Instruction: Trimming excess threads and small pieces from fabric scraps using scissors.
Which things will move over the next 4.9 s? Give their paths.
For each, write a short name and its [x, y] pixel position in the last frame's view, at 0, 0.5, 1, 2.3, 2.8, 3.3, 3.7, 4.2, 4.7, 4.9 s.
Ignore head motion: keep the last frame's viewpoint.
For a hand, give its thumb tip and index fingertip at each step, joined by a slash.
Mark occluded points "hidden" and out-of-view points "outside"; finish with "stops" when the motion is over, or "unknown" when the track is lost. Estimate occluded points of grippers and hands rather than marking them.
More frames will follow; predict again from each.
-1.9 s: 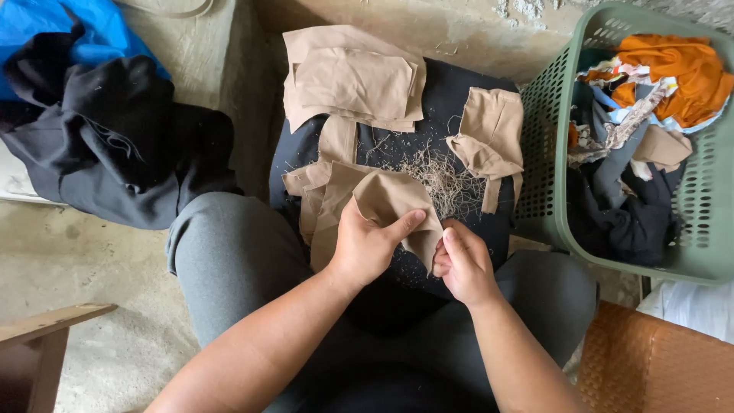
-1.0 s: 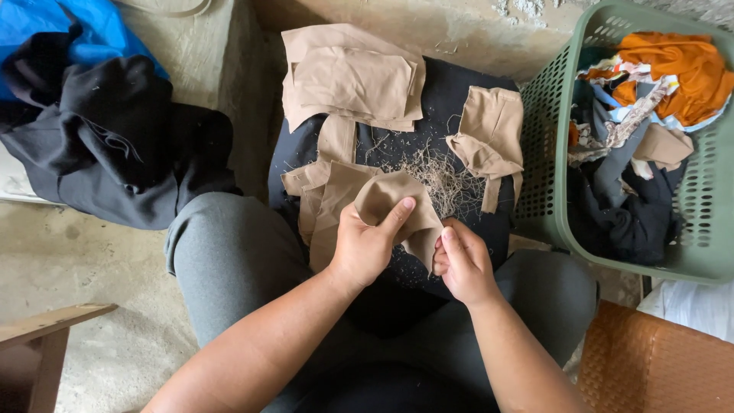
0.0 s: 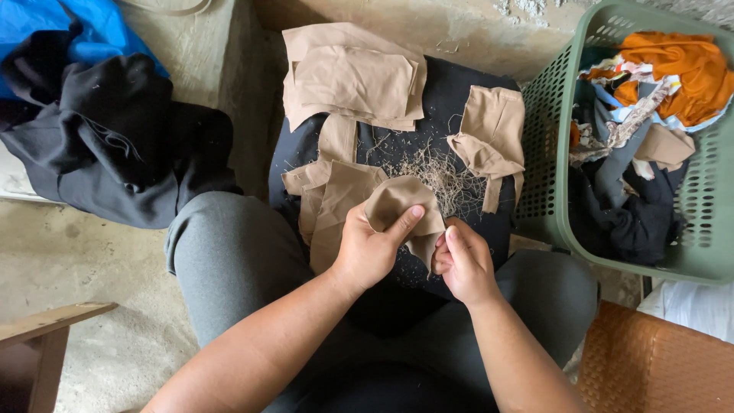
left hand: [424, 207]/[417, 208] [423, 209]/[415, 212] [424, 208]/[414, 213] [431, 213]/[423, 217] [425, 208]/[424, 214] [429, 208]/[436, 213] [430, 210]/[438, 216] [430, 205]/[436, 217] [432, 205]/[440, 213] [436, 209]/[447, 214]

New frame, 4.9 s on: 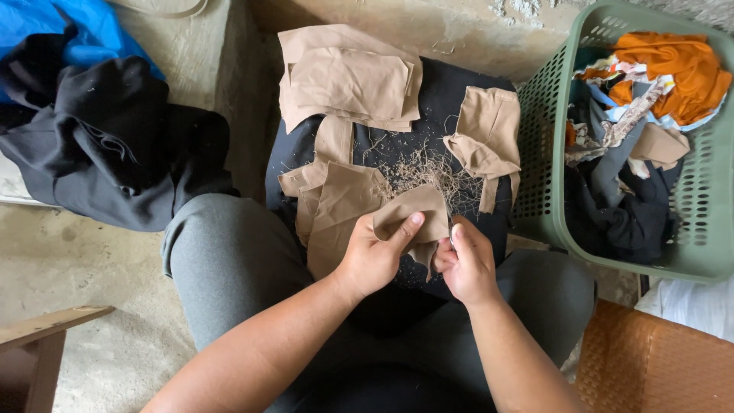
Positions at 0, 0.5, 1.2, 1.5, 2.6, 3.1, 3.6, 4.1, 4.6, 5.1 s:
tan fabric scrap: [415, 213] [418, 215] [419, 221] [418, 229] [412, 247] [431, 245] [442, 215] [439, 247] [443, 221] [428, 226]
metal thread snips: [451, 232] [451, 230] [475, 215] [472, 221] [481, 206] [507, 213] [524, 204] [512, 194] [544, 195] [505, 194]
left hand: [432, 209]/[443, 215] [424, 218]/[433, 221] [428, 218]/[438, 219] [424, 216]/[430, 218] [416, 203]/[449, 203] [417, 254]/[426, 230] [419, 226]/[429, 213] [426, 244]/[433, 238] [412, 221]/[411, 211] [415, 208]/[412, 212]
right hand: [456, 224]/[441, 244] [457, 223]/[445, 248] [447, 233]/[452, 213] [442, 233]/[445, 223] [467, 225]/[452, 216] [471, 214]/[477, 216] [492, 202]/[497, 211] [478, 227]/[498, 214] [498, 198]/[523, 206] [445, 216]/[486, 210]

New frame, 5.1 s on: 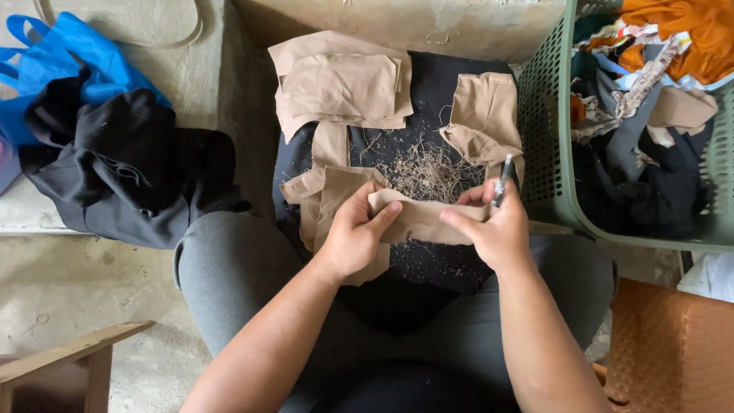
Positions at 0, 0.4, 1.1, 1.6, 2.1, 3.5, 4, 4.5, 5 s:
tan fabric scrap: [424, 221] [425, 215] [428, 215] [422, 213] [418, 203] [438, 220] [407, 212] [401, 214] [395, 213]
metal thread snips: [502, 181] [512, 185] [530, 182] [524, 189] [522, 190] [516, 204] [474, 219] [475, 219] [481, 217]
left hand: [406, 205]/[403, 209] [398, 195]/[395, 200] [396, 199]/[394, 203] [377, 184]/[373, 204] [397, 198]/[385, 201] [402, 215]/[387, 179] [410, 220]/[397, 182] [412, 228]/[399, 185] [401, 226]/[393, 184]
right hand: [443, 210]/[485, 200] [450, 212]/[497, 195] [491, 179]/[513, 193] [473, 197]/[507, 199] [475, 193]/[501, 204] [458, 222]/[491, 216] [420, 235]/[455, 234] [426, 232]/[453, 236] [434, 228]/[463, 233]

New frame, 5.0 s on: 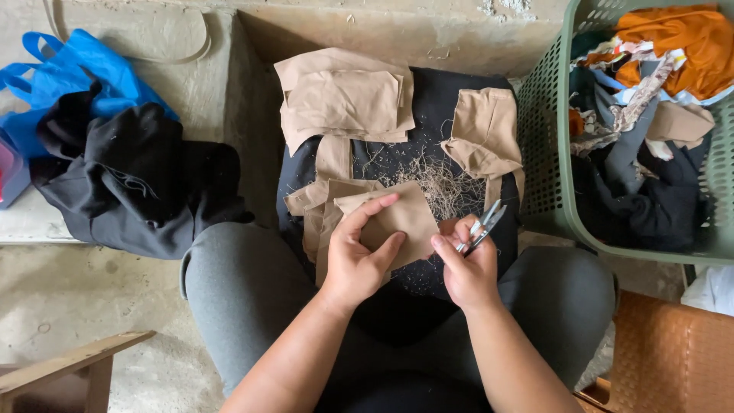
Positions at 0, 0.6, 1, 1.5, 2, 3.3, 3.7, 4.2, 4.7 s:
tan fabric scrap: [397, 223] [401, 220] [404, 222] [403, 221] [413, 232] [396, 213] stops
metal thread snips: [482, 227] [508, 221] [502, 222] [531, 216] [512, 220] [506, 214] [503, 219] [504, 222] [519, 221]
left hand: [403, 236]/[395, 194] [409, 240]/[400, 191] [418, 248]/[411, 197] [413, 247]/[407, 196] [422, 257]/[422, 206] [410, 241]/[396, 184] [413, 248]/[402, 194] [405, 244]/[396, 187] [404, 242]/[395, 180]
right hand: [436, 237]/[464, 243] [458, 225]/[483, 237] [451, 228]/[481, 237] [490, 211]/[505, 231] [457, 226]/[488, 236] [466, 222]/[486, 236] [453, 231]/[483, 238] [456, 241]/[487, 243] [476, 235]/[498, 241]

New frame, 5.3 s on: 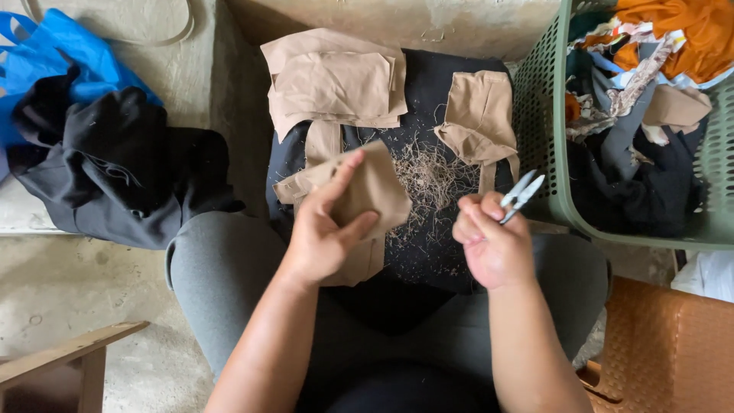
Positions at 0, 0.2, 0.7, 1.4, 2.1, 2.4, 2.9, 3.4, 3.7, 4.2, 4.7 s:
tan fabric scrap: [367, 190] [381, 199] [404, 220] [399, 215] [381, 199] [371, 192] [372, 194] [374, 194] [374, 194] [376, 194] [403, 216]
metal thread snips: [518, 196] [507, 199] [491, 206] [513, 209] [496, 202] [439, 232] [430, 228] [430, 227] [430, 226] [437, 223] [463, 212]
left hand: [375, 219]/[360, 152] [388, 230]/[378, 162] [408, 251]/[413, 191] [403, 243]/[406, 182] [384, 226]/[375, 164] [379, 221]/[362, 163] [379, 223]/[366, 171] [380, 223]/[367, 170] [381, 224]/[368, 171] [381, 225]/[368, 171] [410, 249]/[413, 196]
right hand: [472, 210]/[497, 220] [466, 202]/[491, 221] [438, 217]/[472, 222] [461, 215]/[490, 228] [486, 198]/[479, 229] [445, 224]/[422, 230] [440, 231]/[413, 236] [440, 230]/[412, 236] [439, 230]/[413, 235] [444, 224]/[420, 230] [433, 220]/[438, 215]

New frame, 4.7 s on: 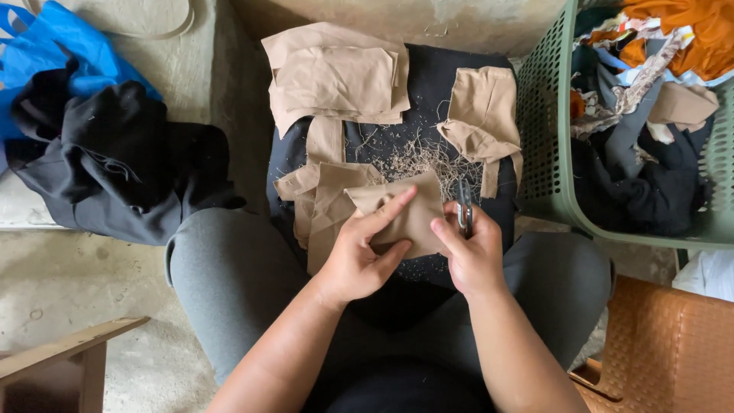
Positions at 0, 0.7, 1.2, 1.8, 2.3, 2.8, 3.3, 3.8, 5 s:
tan fabric scrap: [404, 213] [407, 221] [399, 211] [366, 194] [366, 199] [367, 200] stops
metal thread snips: [464, 210] [460, 212] [455, 216] [433, 234] [413, 245] stops
left hand: [411, 247]/[414, 194] [411, 240]/[408, 209] [414, 232]/[421, 225] [401, 225]/[378, 182] [395, 221]/[371, 185] [400, 226]/[375, 189] [400, 225]/[374, 189] [399, 226]/[373, 188] [403, 229]/[380, 189]
right hand: [435, 218]/[439, 213] [433, 225]/[434, 224] [429, 228]/[425, 229] [441, 230]/[417, 240] [421, 239]/[397, 253] [422, 237]/[404, 258] [422, 236]/[404, 259] [421, 237]/[405, 259] [426, 234]/[408, 257]

